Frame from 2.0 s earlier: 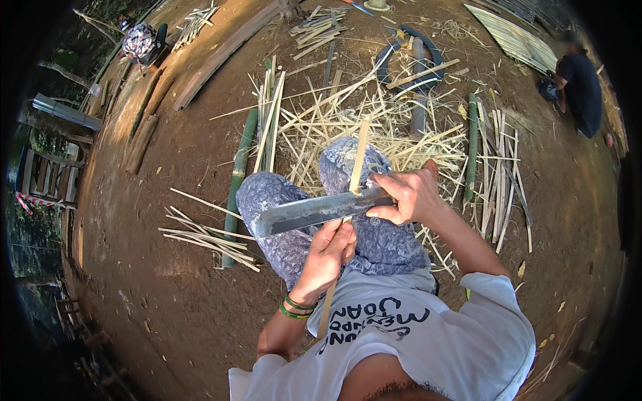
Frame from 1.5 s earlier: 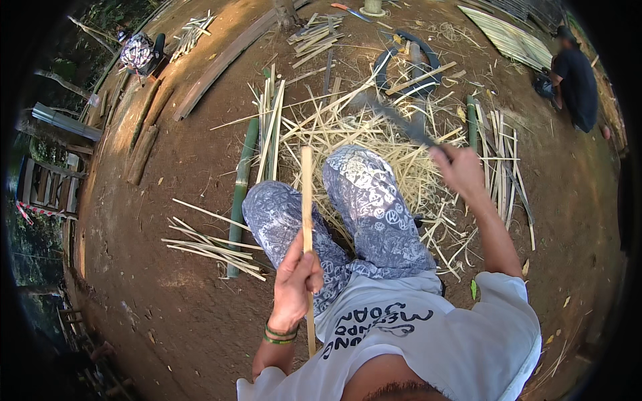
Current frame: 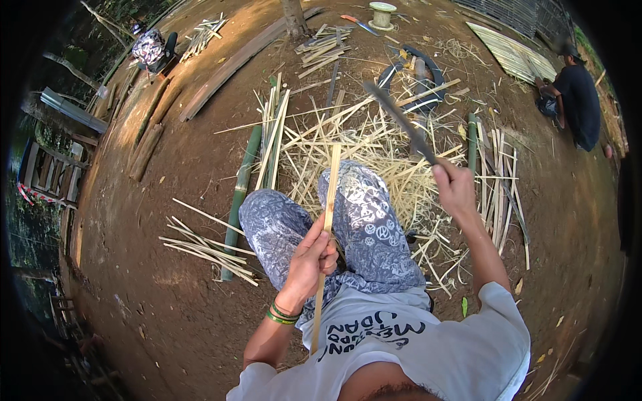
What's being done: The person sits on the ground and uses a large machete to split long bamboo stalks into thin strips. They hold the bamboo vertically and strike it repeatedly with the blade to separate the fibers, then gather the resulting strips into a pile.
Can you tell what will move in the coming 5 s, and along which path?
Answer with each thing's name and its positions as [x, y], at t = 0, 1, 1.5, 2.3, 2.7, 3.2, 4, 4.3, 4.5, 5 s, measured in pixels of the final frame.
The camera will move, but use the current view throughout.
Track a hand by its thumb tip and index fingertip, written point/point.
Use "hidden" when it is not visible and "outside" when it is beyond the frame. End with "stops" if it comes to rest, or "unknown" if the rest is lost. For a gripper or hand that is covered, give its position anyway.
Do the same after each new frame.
machete with wooden handle: [413, 136] [429, 98] [337, 199] [333, 217] [381, 152] [329, 211] [333, 201] [330, 208] [331, 210] [403, 119]
thin shaved bamboo strip: [326, 236] [331, 267] [345, 234] [341, 237] [340, 240] [343, 236] [341, 231] [343, 237] [342, 241] [336, 243]
left hand: [325, 236]/[327, 213] [332, 277]/[334, 250] [349, 217]/[352, 226] [345, 240]/[355, 239] [344, 234]/[356, 228] [345, 241]/[355, 233] [345, 235]/[346, 212] [346, 243]/[345, 217] [347, 250]/[344, 224] [336, 256]/[334, 230]
right hand: [433, 168]/[434, 162] [437, 125]/[441, 144] [361, 212]/[371, 170] [361, 224]/[370, 173] [405, 178]/[409, 157] [361, 221]/[370, 179] [363, 218]/[371, 184] [362, 222]/[368, 185] [364, 221]/[372, 185] [399, 162]/[392, 170]

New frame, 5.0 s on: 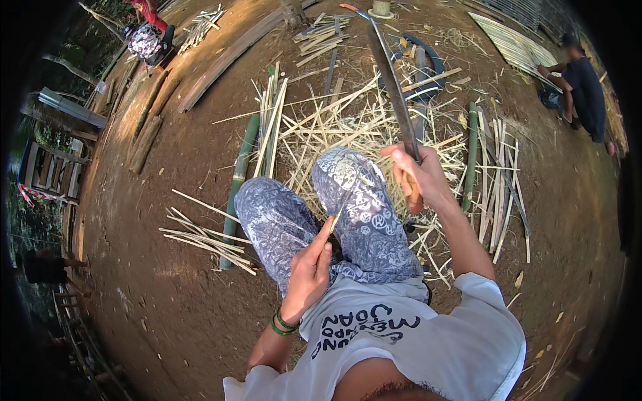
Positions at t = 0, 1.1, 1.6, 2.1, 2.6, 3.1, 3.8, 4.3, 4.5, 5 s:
machete with wooden handle: [397, 105] [436, 108] [457, 98] [420, 101] [382, 124] [395, 122] [405, 127] stops
thin shaved bamboo strip: [329, 233] [314, 193] [323, 209] [261, 261] [240, 272] [201, 243] [201, 243] [201, 243] [201, 243] hidden
narrow pale bamboo strip: [206, 207] [206, 207] [206, 207] [206, 207] [206, 207] [206, 207] [206, 211] [204, 224] [202, 224] [215, 241]
left hand: [329, 246]/[327, 219] [260, 277]/[264, 279] [273, 273]/[269, 277] [258, 275]/[262, 276] [233, 270]/[239, 264] [231, 257]/[230, 272] [254, 221]/[246, 229] [244, 238]/[247, 236] [234, 236]/[236, 234] [238, 247]/[242, 247]
right hand: [393, 150]/[386, 158] [425, 114]/[414, 112] [442, 95]/[439, 105] [415, 101]/[399, 105] [383, 134]/[375, 143] [396, 133]/[389, 142] [396, 142]/[398, 140] [402, 140]/[398, 139] stops

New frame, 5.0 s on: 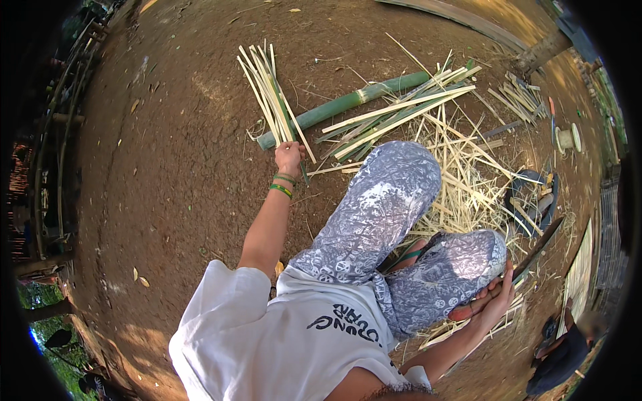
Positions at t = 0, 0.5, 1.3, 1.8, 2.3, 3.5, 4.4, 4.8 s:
machete with wooden handle: [522, 266] [523, 281] [440, 227] [423, 239] [424, 261] [416, 260] stops
narrow pale bamboo strip: [284, 115] [298, 112] hidden hidden hidden hidden hidden hidden
long green bamboo strip: hidden hidden hidden hidden hidden [422, 108] [423, 121] [423, 124]
left hand: [296, 143]/[298, 145] [294, 138]/[293, 135] [416, 258]/[404, 259] [428, 171]/[417, 161] [372, 147]/[365, 125] [374, 140]/[371, 142] [385, 154]/[385, 159] [390, 157]/[390, 160]
right hand: [512, 270]/[508, 261] [509, 283]/[514, 269] [422, 240]/[414, 237] [420, 239]/[413, 240] [410, 277]/[408, 273] [406, 270]/[401, 275] stops

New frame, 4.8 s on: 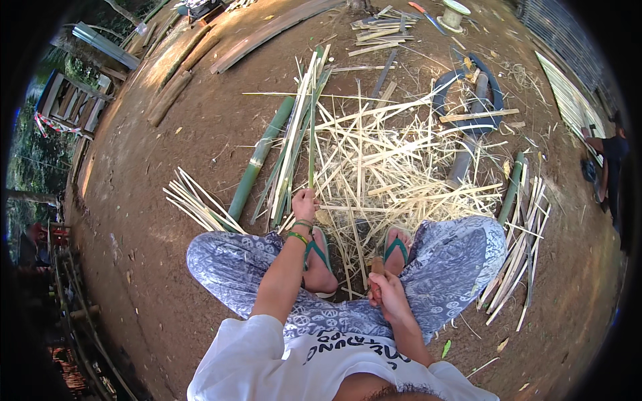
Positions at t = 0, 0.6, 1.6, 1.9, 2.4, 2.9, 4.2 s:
machete with wooden handle: [378, 261] [377, 261] [383, 255] [381, 258] [366, 253] [374, 263] [403, 145]
long green bamboo strip: [312, 140] [321, 148] [318, 149] [315, 163] [336, 155] [383, 191] [344, 180]
left hand: [309, 189]/[313, 191] [317, 174]/[325, 175] [301, 191]/[306, 189] [293, 206]/[298, 208] [337, 210]/[349, 213] [376, 224]/[383, 228] [307, 270]/[312, 280]
right hand: [373, 273]/[371, 281] [370, 273]/[373, 281] [368, 271]/[369, 281] [364, 273]/[367, 277] [353, 279]/[358, 268] [367, 279]/[365, 271] [431, 168]/[436, 152]

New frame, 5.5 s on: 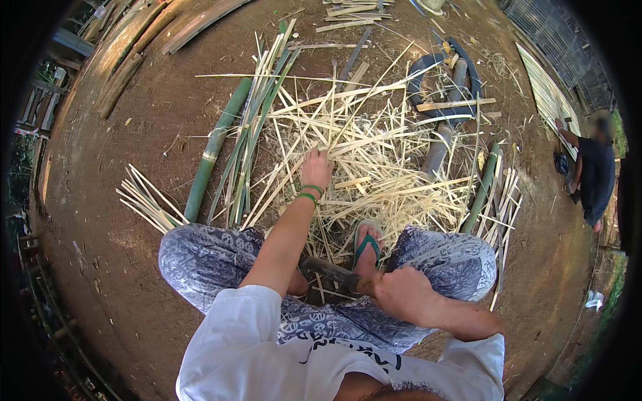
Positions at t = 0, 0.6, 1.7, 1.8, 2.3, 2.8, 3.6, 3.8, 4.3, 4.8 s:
long green bamboo strip: [336, 138] [336, 131] [290, 118] [277, 119] [280, 126] stops
left hand: [330, 163]/[324, 154] [318, 150]/[320, 154] [277, 162]/[285, 164] [267, 168]/[273, 169] [240, 168]/[230, 166] [250, 162]/[247, 165] [257, 162]/[253, 165] [253, 171]/[248, 171] stops
right hand: [385, 294]/[385, 291] [382, 298]/[385, 295] [379, 293]/[384, 293] [378, 293]/[384, 293] [375, 294]/[384, 288] stops

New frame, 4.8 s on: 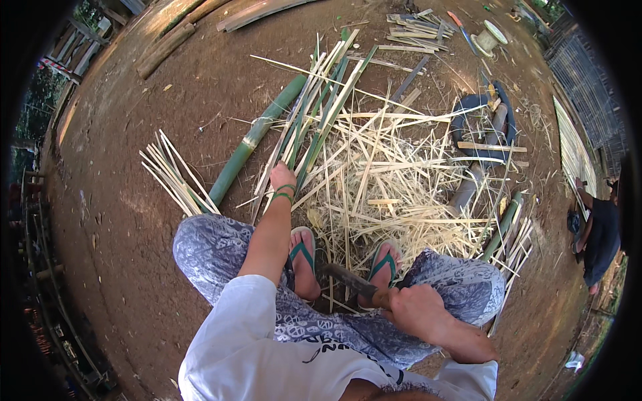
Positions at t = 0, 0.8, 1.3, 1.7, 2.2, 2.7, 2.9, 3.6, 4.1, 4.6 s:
machete with wooden handle: [365, 288] [368, 288] [360, 288] [357, 290] [358, 287] [346, 288] [346, 287] [355, 285] stops
green bamboo slat: hidden hidden hidden hidden [272, 127] [257, 153] [271, 175] [263, 233] [186, 248] [174, 255]
left hand: [291, 170]/[284, 169] [296, 169]/[291, 172] [291, 163]/[286, 165] [279, 151]/[273, 143] [269, 142]/[264, 136] [265, 172]/[266, 173] [276, 187]/[281, 176] [231, 217]/[279, 207] [165, 307]/[216, 212] [175, 288]/[192, 223]
right hand: [391, 312]/[399, 306] [390, 314]/[402, 306] [385, 317]/[403, 300] [380, 311]/[395, 291] [384, 305]/[391, 293] [375, 303]/[373, 286] [375, 301]/[367, 285] [384, 300]/[376, 287] stops

